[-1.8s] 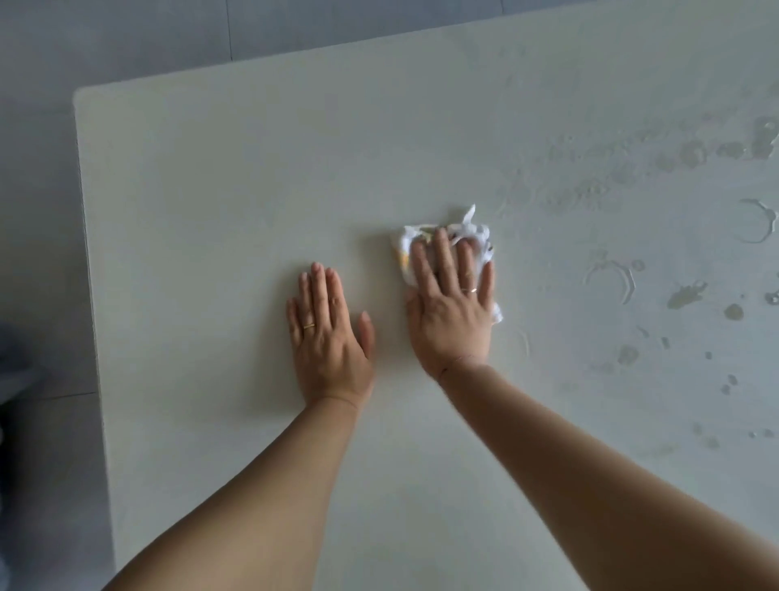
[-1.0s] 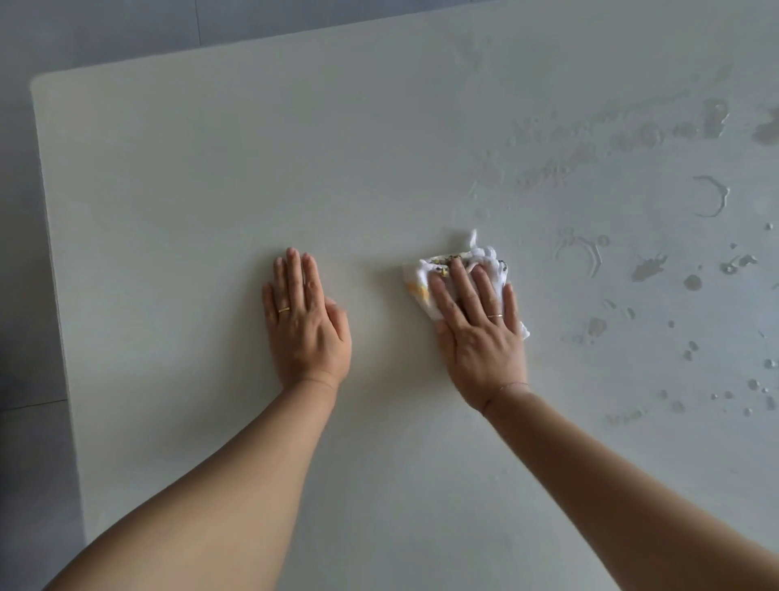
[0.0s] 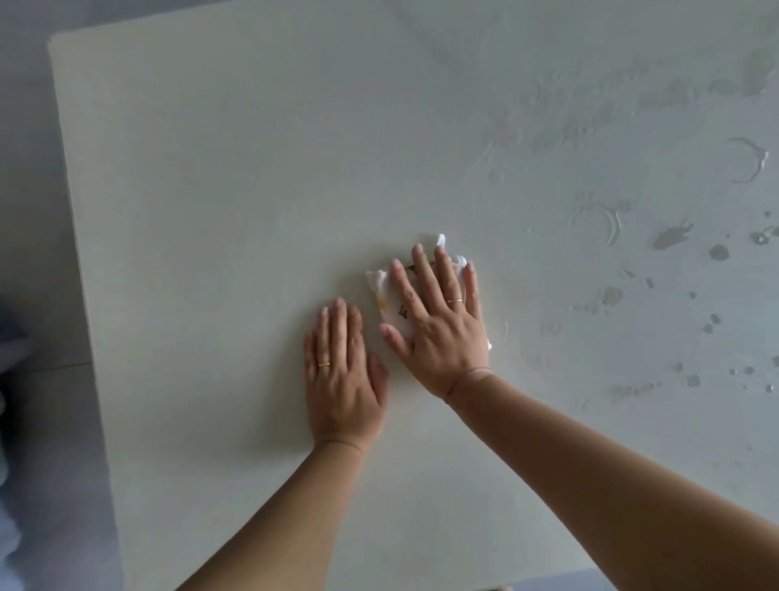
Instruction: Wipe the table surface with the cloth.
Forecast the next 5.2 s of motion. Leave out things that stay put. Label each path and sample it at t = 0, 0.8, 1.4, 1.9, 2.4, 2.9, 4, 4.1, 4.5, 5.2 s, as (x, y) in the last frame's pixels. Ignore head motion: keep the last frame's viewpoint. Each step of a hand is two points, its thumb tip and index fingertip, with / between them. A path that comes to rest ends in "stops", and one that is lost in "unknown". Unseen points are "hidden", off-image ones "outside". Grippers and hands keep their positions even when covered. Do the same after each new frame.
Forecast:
white patterned cloth: (424, 299) (504, 322) (479, 384) (483, 444) (456, 506) (491, 520) (563, 466) (626, 428) (576, 421) (556, 378)
left hand: (368, 351)/(348, 311) (366, 357)/(348, 306) (367, 358)/(350, 308) (378, 409)/(352, 361) (394, 475)/(364, 423) (393, 474)/(363, 424) (476, 428)/(439, 382) (475, 429)/(438, 383) stops
right hand: (386, 316)/(401, 261) (480, 339)/(491, 292) (441, 404)/(461, 355) (446, 466)/(463, 413) (428, 530)/(438, 477) (474, 550)/(468, 497) (556, 492)/(544, 447) (600, 449)/(605, 401) (562, 447)/(552, 402) (524, 398)/(536, 352)

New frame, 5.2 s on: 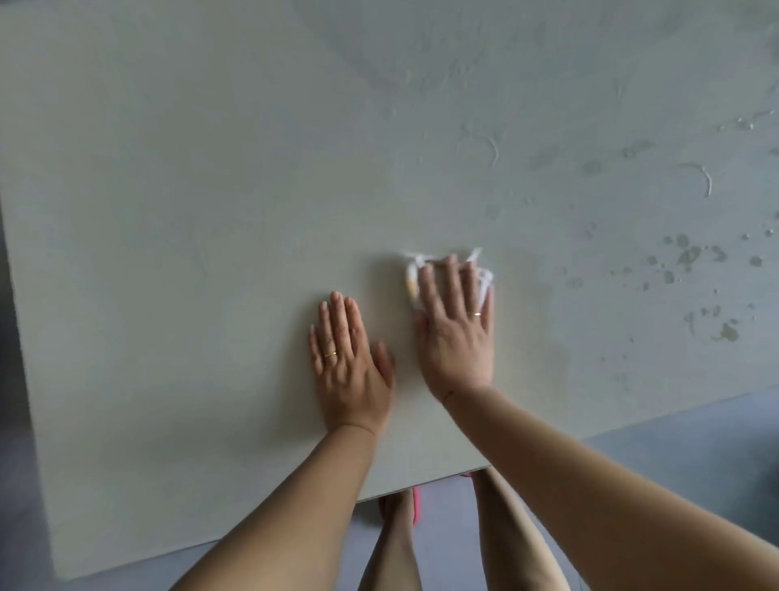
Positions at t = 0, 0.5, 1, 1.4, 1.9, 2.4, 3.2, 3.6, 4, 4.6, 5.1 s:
white patterned cloth: (449, 286) (406, 269) (412, 229) (402, 203) (385, 178) (370, 143) (378, 90) (426, 36) (431, 12) (343, 41) outside
left hand: (374, 340)/(343, 306) (367, 295)/(343, 260) (367, 221)/(348, 185) (367, 222)/(346, 193) (371, 222)/(346, 197) (367, 230)/(345, 194) (340, 113)/(313, 86) (341, 113)/(313, 84) (341, 117)/(313, 86) (342, 115)/(313, 86) (365, 68)/(327, 43)
right hand: (422, 308)/(431, 265) (393, 292)/(382, 252) (399, 253)/(386, 216) (388, 228)/(377, 186) (377, 205)/(354, 164) (371, 165)/(351, 128) (364, 111)/(359, 69) (402, 67)/(407, 15) (410, 37)/outside (342, 66)/(321, 22) (346, 22)/outside

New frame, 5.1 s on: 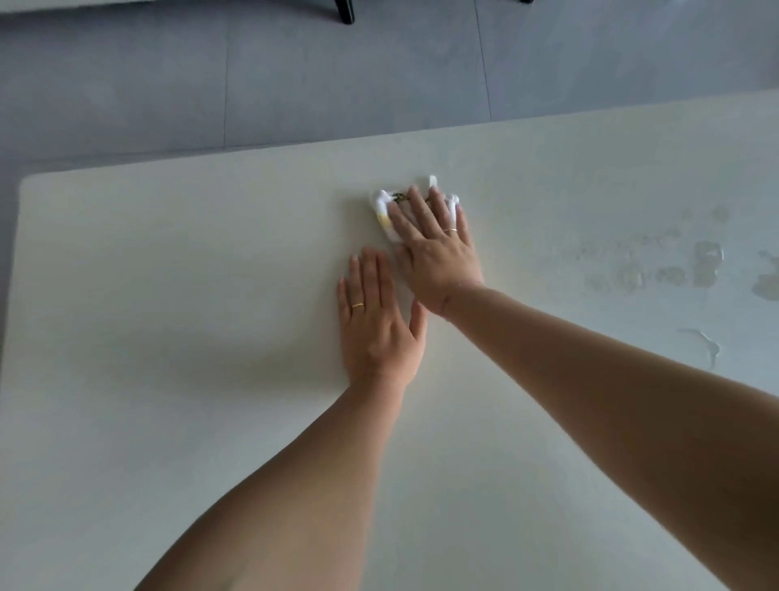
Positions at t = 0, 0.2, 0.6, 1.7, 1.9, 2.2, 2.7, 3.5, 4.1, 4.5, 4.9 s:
white patterned cloth: (417, 217) (493, 163) (457, 150) (581, 143) (497, 184) (574, 211) (559, 301) (649, 377) (621, 448) (671, 486) (687, 547)
left hand: (414, 296)/(375, 257) (412, 296)/(375, 257) (414, 295)/(376, 256) (412, 296)/(374, 257) (412, 297)/(374, 258) (410, 297)/(374, 257) (482, 416)/(439, 368) (480, 420)/(439, 371) (477, 419)/(439, 369) (471, 411)/(439, 365) outside/(470, 539)
right hand: (399, 241)/(393, 197) (474, 187)/(474, 145) (442, 173)/(436, 131) (566, 165)/(571, 126) (482, 210)/(476, 167) (546, 232)/(556, 187) (530, 326)/(542, 277) (620, 398)/(633, 354) (580, 471)/(603, 424) (633, 503)/(654, 456) (658, 572)/(660, 518)

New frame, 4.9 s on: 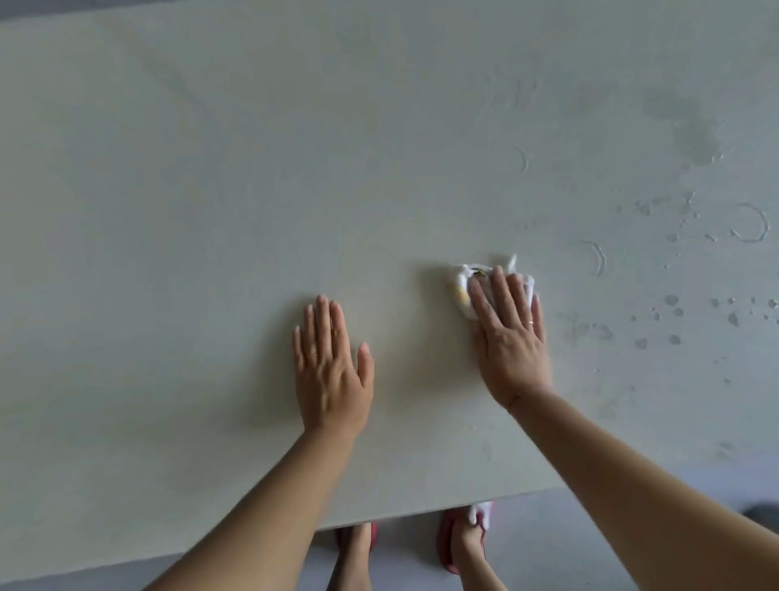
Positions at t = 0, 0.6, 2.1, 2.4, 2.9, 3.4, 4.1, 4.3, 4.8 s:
white patterned cloth: (495, 295) (511, 351) (561, 460) (629, 466) (629, 453) (573, 433) (575, 436) (561, 438) (570, 435)
left hand: (360, 344)/(330, 308) (362, 356)/(331, 315) (442, 413)/(415, 380) (551, 398)/(555, 398) (592, 409)/(582, 426) (534, 436)/(514, 409) (500, 404)/(483, 353) (473, 340)/(447, 298) (464, 336)/(434, 294)
right hand: (478, 321)/(475, 275) (486, 386)/(497, 334) (575, 497)/(546, 441) (666, 455)/(602, 422) (672, 406)/(658, 439) (615, 421)/(616, 395) (535, 423)/(557, 371) (515, 437)/(530, 381) (526, 441)/(543, 386)

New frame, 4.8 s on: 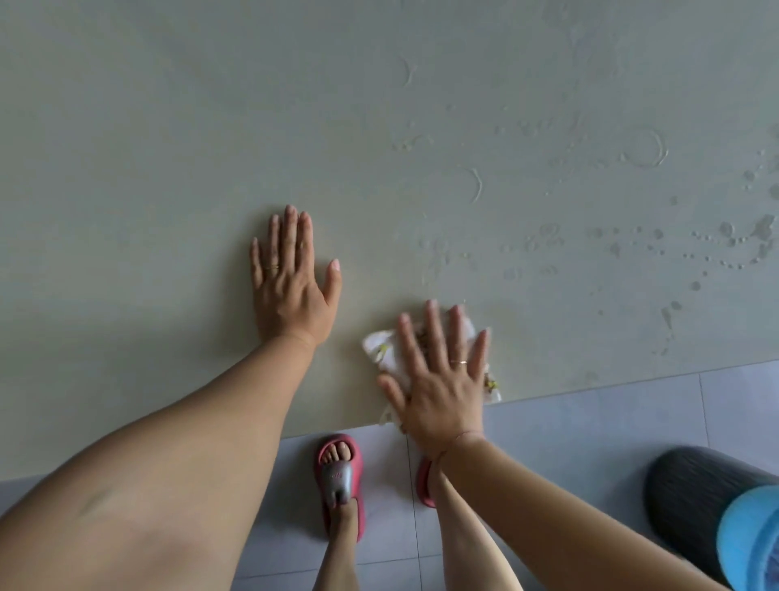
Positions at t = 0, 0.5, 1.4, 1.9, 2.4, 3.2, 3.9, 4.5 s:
white patterned cloth: (431, 363) (423, 316) (440, 217) (418, 185) (365, 164) (377, 123) (398, 45) outside
left hand: (330, 262)/(300, 218) (328, 262)/(301, 216) (326, 263)/(300, 221) (326, 265)/(298, 223) (303, 214)/(291, 183) (300, 72)/(268, 38) (296, 77)/(269, 37) (295, 79)/(269, 39)
right hand: (388, 368)/(410, 315) (380, 316)/(402, 265) (404, 203)/(439, 167) (382, 171)/(412, 134) (330, 160)/(345, 118) (336, 128)/(343, 86) (367, 53)/(359, 12) outside

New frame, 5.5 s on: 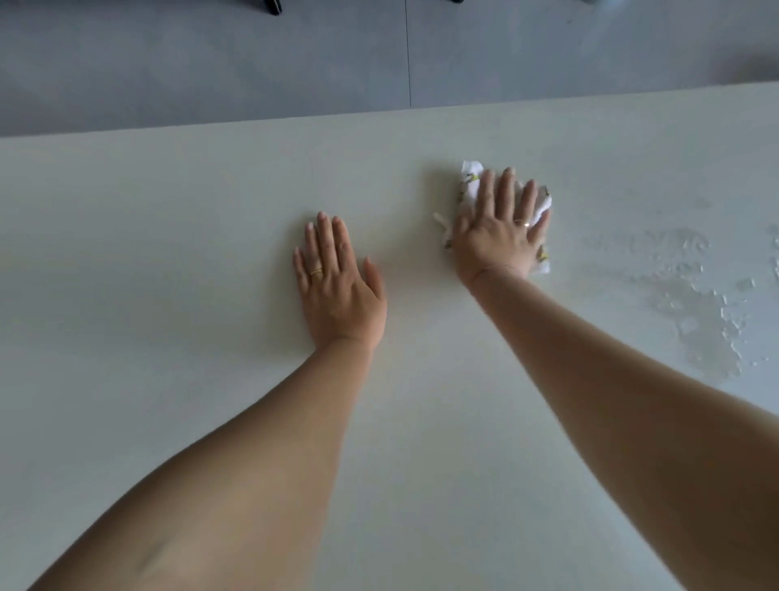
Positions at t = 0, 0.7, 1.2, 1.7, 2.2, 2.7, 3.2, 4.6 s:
white patterned cloth: (499, 219) (397, 195) (405, 162) (449, 175) (485, 217) (501, 267) (539, 326) (642, 513)
left hand: (362, 260)/(330, 222) (359, 262)/(332, 226) (359, 261)/(331, 227) (358, 261)/(330, 225) (361, 260)/(331, 224) (468, 349)/(436, 306) (472, 347)/(437, 306) (481, 413)/(456, 360)
right hand: (466, 208)/(489, 171) (363, 199)/(358, 157) (378, 162)/(370, 121) (426, 175)/(417, 133) (461, 225)/(454, 180) (470, 277)/(468, 231) (512, 336)/(505, 288) (609, 522)/(601, 458)

